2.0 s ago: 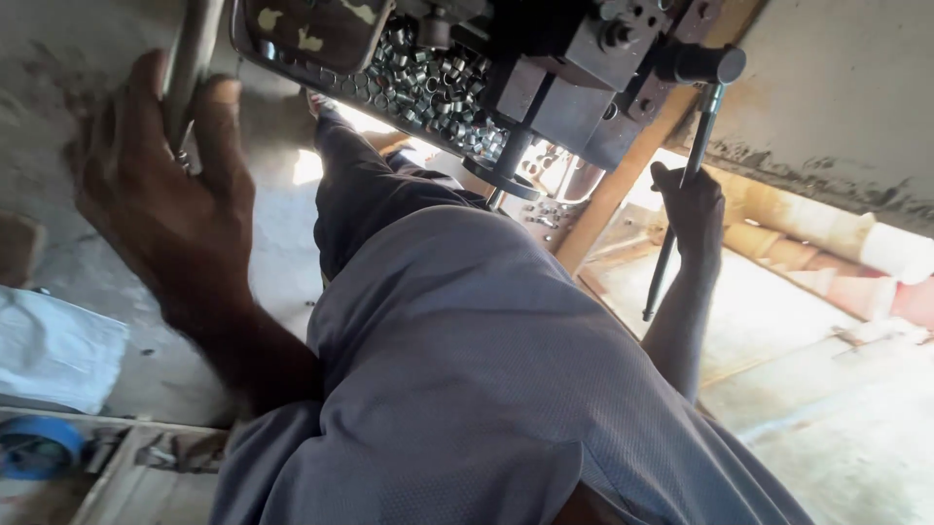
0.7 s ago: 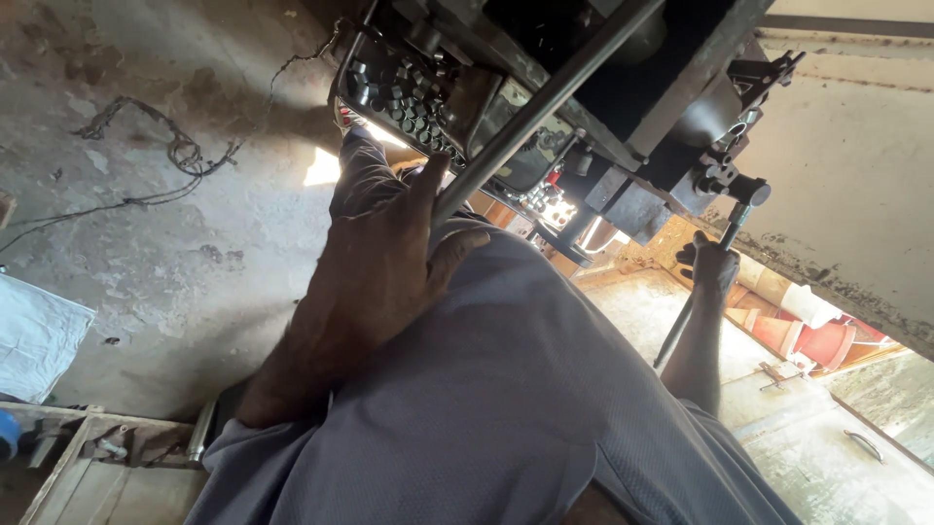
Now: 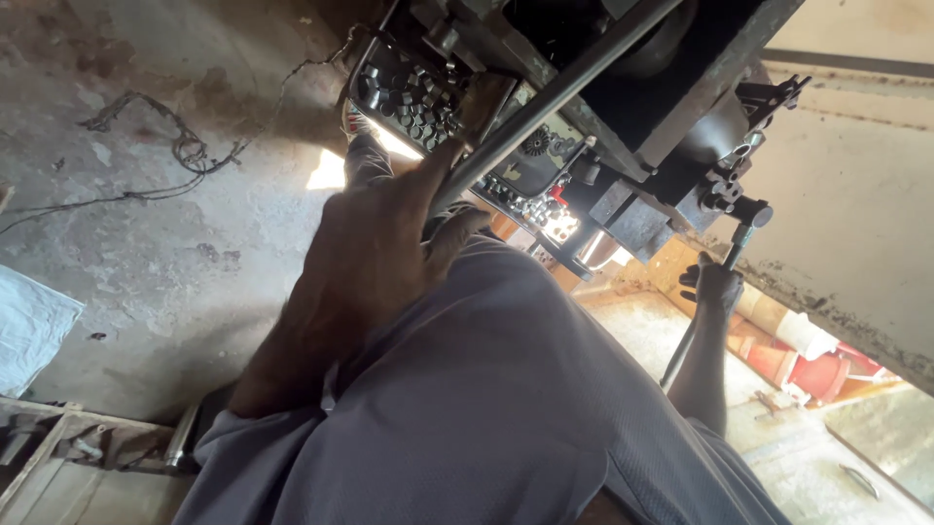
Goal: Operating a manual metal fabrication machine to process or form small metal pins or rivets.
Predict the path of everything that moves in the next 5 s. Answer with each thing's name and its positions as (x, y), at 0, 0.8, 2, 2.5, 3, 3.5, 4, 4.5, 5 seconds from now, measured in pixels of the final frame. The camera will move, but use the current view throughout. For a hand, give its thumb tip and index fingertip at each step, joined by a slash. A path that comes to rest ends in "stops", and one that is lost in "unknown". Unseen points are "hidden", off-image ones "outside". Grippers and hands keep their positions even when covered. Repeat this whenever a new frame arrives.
long steel lever with knob end: (555, 95) (459, 64) outside outside outside outside outside stops
dark slim lever handle: (706, 303) (826, 238) hidden hidden outside stops
left hand: (485, 224)/(452, 140) (481, 77)/(464, 49) (465, 13)/outside (462, 29)/outside (455, 36)/(433, 14) (479, 37)/(457, 10) (459, 43)/(451, 23) (455, 47)/(446, 31) (455, 44)/(446, 30)
right hand: (703, 252)/(692, 267) (765, 211)/(762, 219) (762, 157)/(820, 127) unknown

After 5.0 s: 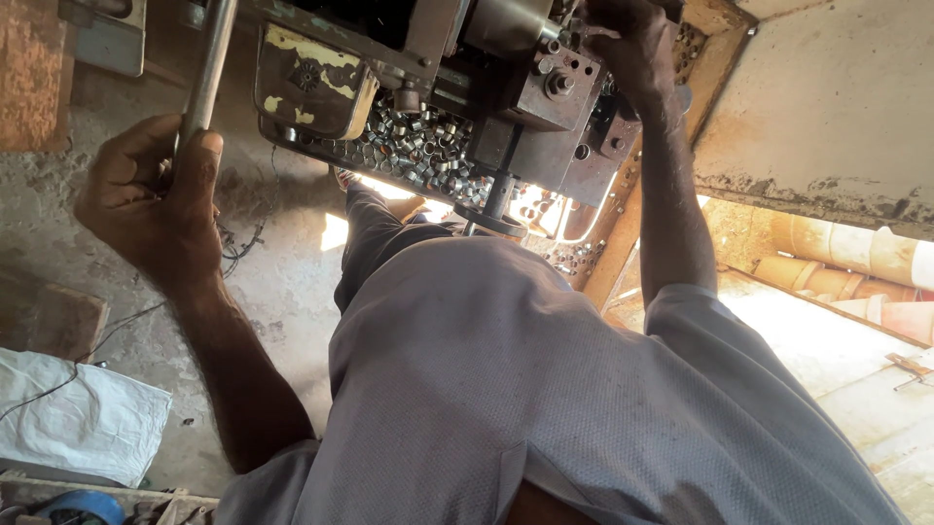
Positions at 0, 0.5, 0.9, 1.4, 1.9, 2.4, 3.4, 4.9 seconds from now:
long steel lever with knob end: (212, 66) (214, 61) (208, 51) (206, 49) (204, 82) (204, 87) (193, 88) (176, 138)
left hand: (207, 136)/(189, 129) (209, 136)/(189, 130) (199, 141)/(176, 131) (198, 142)/(172, 132) (198, 147)/(175, 140) (197, 140)/(180, 140) (190, 142)/(164, 131) (178, 158)/(156, 148)
right hand: (588, 37)/(590, 6) (573, 33)/(578, 15) (570, 41)/(582, 11) (573, 26)/(575, 2) (573, 37)/(577, 20) (591, 34)/(585, 23) (576, 159)/(577, 151) (625, 33)/(628, 26)

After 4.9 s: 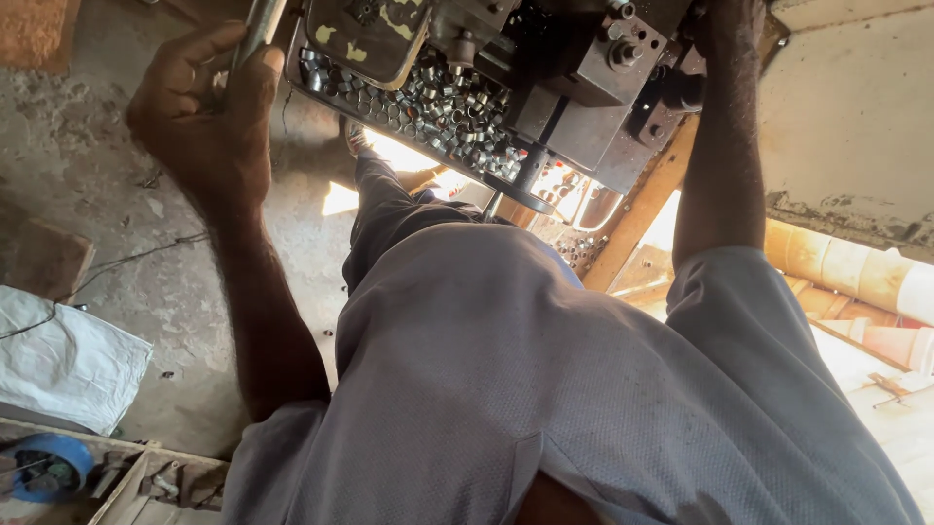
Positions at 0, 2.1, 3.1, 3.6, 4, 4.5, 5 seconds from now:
long steel lever with knob end: (261, 29) (281, 13) (243, 69) (246, 61) (287, 10) outside (280, 8)
left hand: (260, 51)/(239, 37) (268, 67)/(247, 55) (246, 86)/(219, 76) (246, 87)/(224, 77) (261, 82)/(246, 68) (268, 84)/(250, 35) (258, 106)/(279, 78)
right hand: (693, 16)/(698, 9) (746, 59)/(762, 50) (478, 144)/(460, 136) (481, 174)/(477, 179) (575, 252)/(570, 260) (567, 225)/(588, 226) (572, 244)/(563, 252)

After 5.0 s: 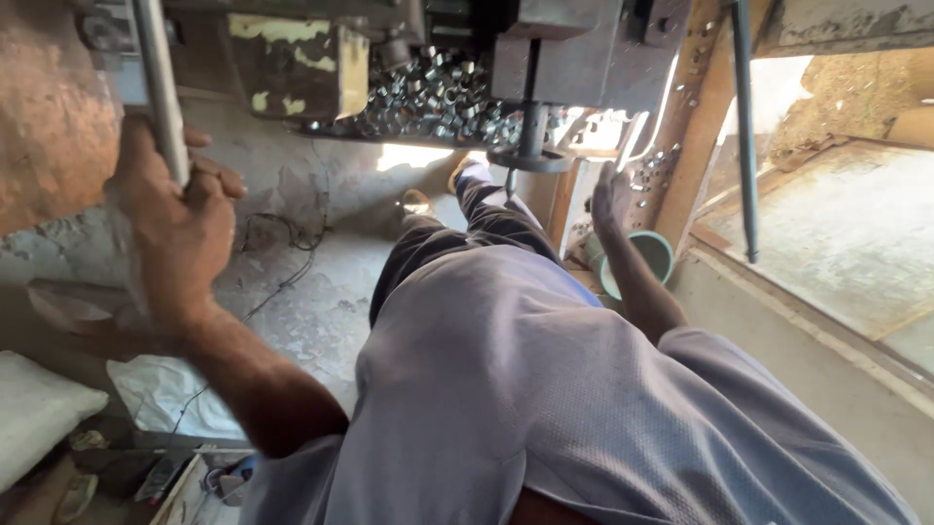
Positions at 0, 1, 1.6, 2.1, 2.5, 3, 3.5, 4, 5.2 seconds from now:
long steel lever with knob end: (161, 80) (190, 116) (193, 118) (198, 121) (202, 116) (217, 139) (226, 167) (198, 145) (141, 94)
short steel pipe: (628, 149) (487, 89) (486, 72) (481, 77) (482, 79) (475, 106) (474, 187) (627, 219) (620, 185)
left hand: (194, 174)/(194, 143) (220, 161)/(218, 121) (218, 158)/(221, 133) (220, 159)/(220, 141) (225, 165)/(226, 145) (232, 183)/(243, 153) (233, 189)/(221, 166) (180, 237)/(183, 218) (182, 248)/(198, 246)
right hand: (609, 161)/(605, 172) (479, 98)/(481, 100) (469, 77)/(484, 67) (474, 76)/(492, 75) (467, 75)/(490, 66) (463, 132)/(464, 136) (480, 210)/(481, 238) (592, 238)/(586, 252) (608, 219)/(625, 204)

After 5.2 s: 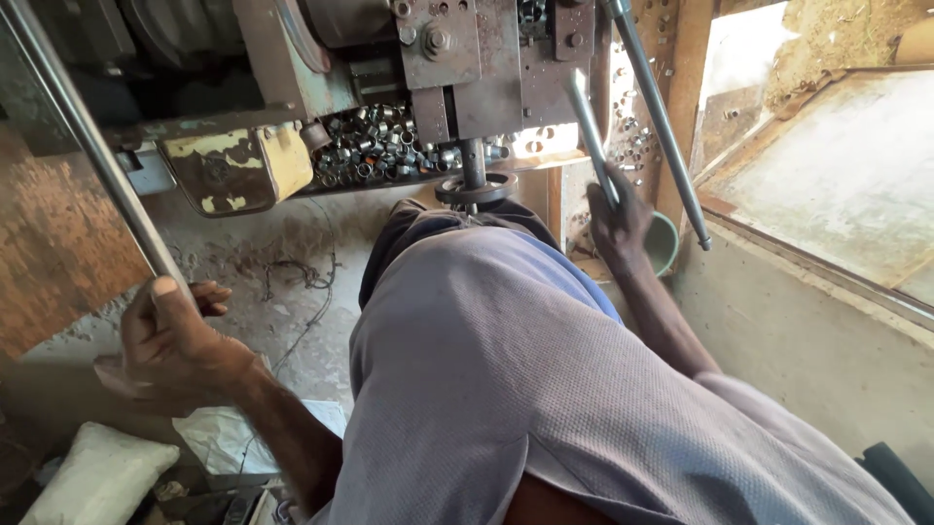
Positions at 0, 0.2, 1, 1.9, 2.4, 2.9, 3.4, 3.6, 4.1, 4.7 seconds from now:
long steel lever with knob end: (95, 146) (82, 148) (25, 118) (73, 141) (144, 223) stops
short steel pipe: (594, 143) (555, 58) (518, 5) (565, 93) (526, 203) (519, 212) (554, 203) (595, 214) (601, 117) hidden
small metal collar: hidden hidden hidden (545, 14) (442, 218) (415, 247) (409, 204) (391, 189) hidden hidden
left hand: (156, 282)/(175, 278) (156, 279)/(164, 274) (128, 282)/(139, 271) (141, 277)/(146, 274) (470, 252)/(410, 155) (454, 261)/(445, 221) (431, 220)/(428, 201) (408, 189)/(405, 183) (415, 124)/(384, 112) (374, 310)/(391, 308)
right hand: (590, 180)/(603, 162) (560, 103)/(567, 80) (530, 45)/(531, 23) (568, 150)/(575, 124) (563, 216)/(556, 191) (565, 210)/(549, 187) (586, 209)/(567, 200) (619, 221)/(615, 228) (604, 115)/(598, 123) (576, 200)/(577, 199)

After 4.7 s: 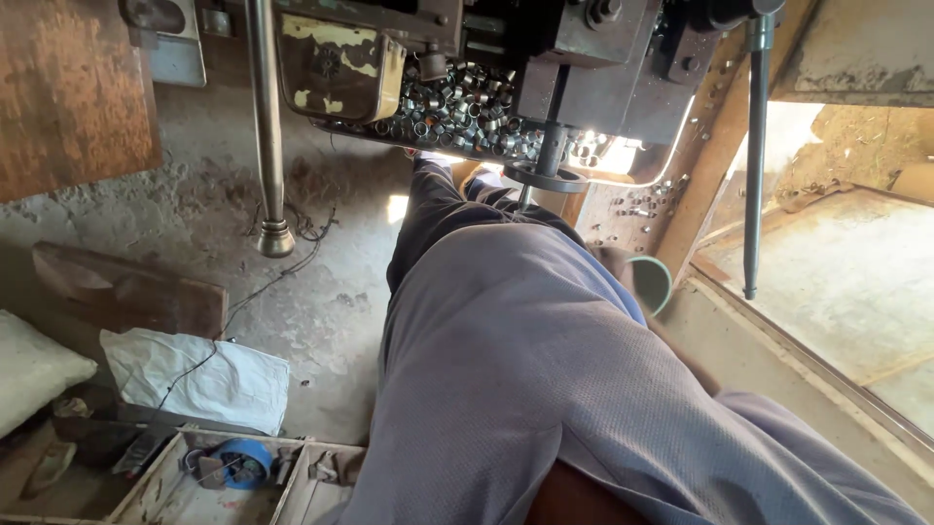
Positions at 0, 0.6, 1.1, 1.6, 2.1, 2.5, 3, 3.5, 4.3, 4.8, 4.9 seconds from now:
long steel lever with knob end: (267, 120) (267, 120) (267, 120) outside outside outside outside outside outside outside outside
metal handwheel: (546, 178) (546, 178) (450, 136) (439, 112) (440, 115) (448, 115) (457, 111) (453, 102) (483, 109) stops
left hand: (377, 280)/(392, 282) (320, 285)/(303, 270) (143, 214)/(144, 184) (155, 153)/(132, 87) (135, 143)/(134, 96) outside outside outside outside outside outside
right hand: (599, 226)/(600, 225) (559, 246)/(565, 236) (488, 177)/(499, 167) (454, 126)/(470, 139) (436, 126)/(462, 126) (445, 129)/(461, 126) (467, 136)/(479, 128) (494, 133)/(501, 122) (463, 137)/(464, 128) (454, 153)/(452, 145) (450, 146)/(448, 139)

